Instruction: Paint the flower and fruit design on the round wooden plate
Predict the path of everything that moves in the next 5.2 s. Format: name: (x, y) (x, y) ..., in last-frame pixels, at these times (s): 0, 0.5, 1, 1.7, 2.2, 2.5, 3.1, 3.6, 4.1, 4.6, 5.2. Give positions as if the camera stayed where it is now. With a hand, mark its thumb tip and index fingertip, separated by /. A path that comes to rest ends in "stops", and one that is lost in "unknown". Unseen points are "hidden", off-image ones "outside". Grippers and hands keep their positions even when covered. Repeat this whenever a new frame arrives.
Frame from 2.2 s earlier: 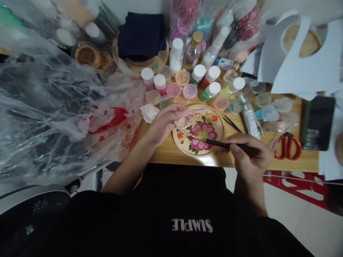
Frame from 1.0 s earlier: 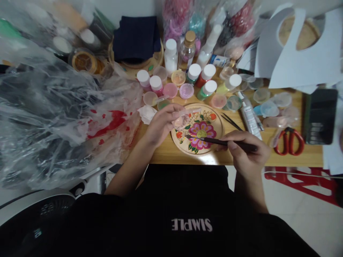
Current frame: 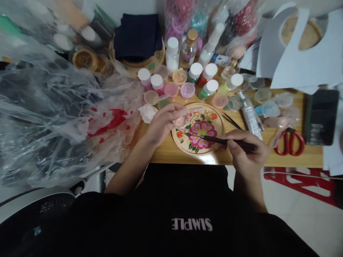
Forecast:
dark-handled paintbrush: (221, 141) (222, 142) (223, 143) (239, 136) (226, 137) (225, 137) (227, 138) (229, 139) (227, 139) stops
right hand: (225, 140)/(221, 139) (225, 140)/(221, 140) (225, 141)/(221, 141) (249, 132)/(243, 134) (233, 134)/(228, 136) (231, 132)/(228, 136) (233, 132)/(227, 138) (236, 133)/(229, 138) (232, 133)/(226, 137) stops

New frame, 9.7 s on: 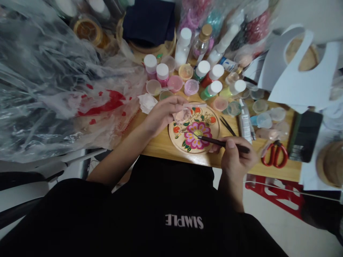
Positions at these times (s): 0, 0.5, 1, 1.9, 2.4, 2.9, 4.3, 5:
right hand: (227, 139)/(221, 141) (225, 141)/(220, 143) (227, 140)/(222, 141) (225, 138)/(221, 140) (227, 139)/(221, 140) (226, 140)/(221, 142) (220, 143)/(217, 144) (222, 144)/(219, 145)

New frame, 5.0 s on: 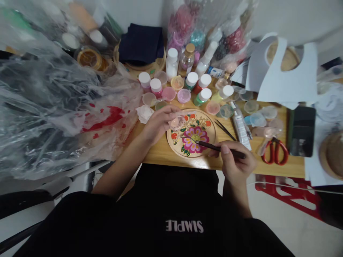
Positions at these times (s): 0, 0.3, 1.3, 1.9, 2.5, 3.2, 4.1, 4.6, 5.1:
dark-handled paintbrush: (218, 148) (216, 148) (217, 148) (219, 149) (218, 151) (241, 137) (227, 131) (244, 152) (253, 154)
small clear cup of peach paint: (176, 121) (176, 121) (177, 121) (177, 121) (176, 121) (174, 121) (161, 148) (164, 134) (172, 120)
left hand: (180, 115)/(179, 116) (180, 115)/(180, 116) (181, 113)/(178, 114) (180, 114)/(179, 115) (179, 115)/(179, 115) (175, 115)/(176, 113) (156, 137)/(158, 143) (164, 121)/(162, 129) (173, 107)/(170, 113)
right hand: (218, 146)/(215, 147) (216, 145)/(214, 147) (218, 145)/(214, 146) (221, 146)/(217, 148) (218, 148)/(214, 150) (255, 131)/(240, 133) (242, 129)/(227, 124) (261, 159)/(236, 144) (265, 156)/(250, 150)

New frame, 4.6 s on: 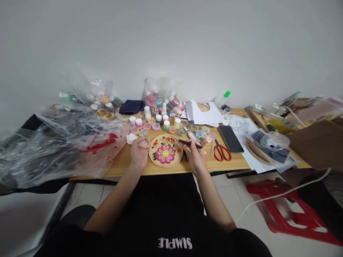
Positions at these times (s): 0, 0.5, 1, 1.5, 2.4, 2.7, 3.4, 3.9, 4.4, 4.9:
dark-handled paintbrush: (189, 143) (199, 148) (195, 160) (196, 156) (199, 141) (180, 142) (176, 145) stops
small clear cup of peach paint: (144, 143) (148, 136) stops
left hand: (143, 136)/(142, 139) (149, 130)/(146, 132) (147, 131)/(146, 133) (147, 132)/(147, 132) (147, 133)/(148, 133) (147, 134)/(149, 133) (146, 133)/(147, 134) (146, 133)/(148, 133) stops
right hand: (192, 141)/(187, 143) (202, 146)/(198, 148) (185, 166)/(186, 161) (189, 160)/(188, 158) (194, 147)/(190, 142) (176, 145)/(171, 140) (173, 146)/(168, 148) (173, 147)/(169, 148) stops

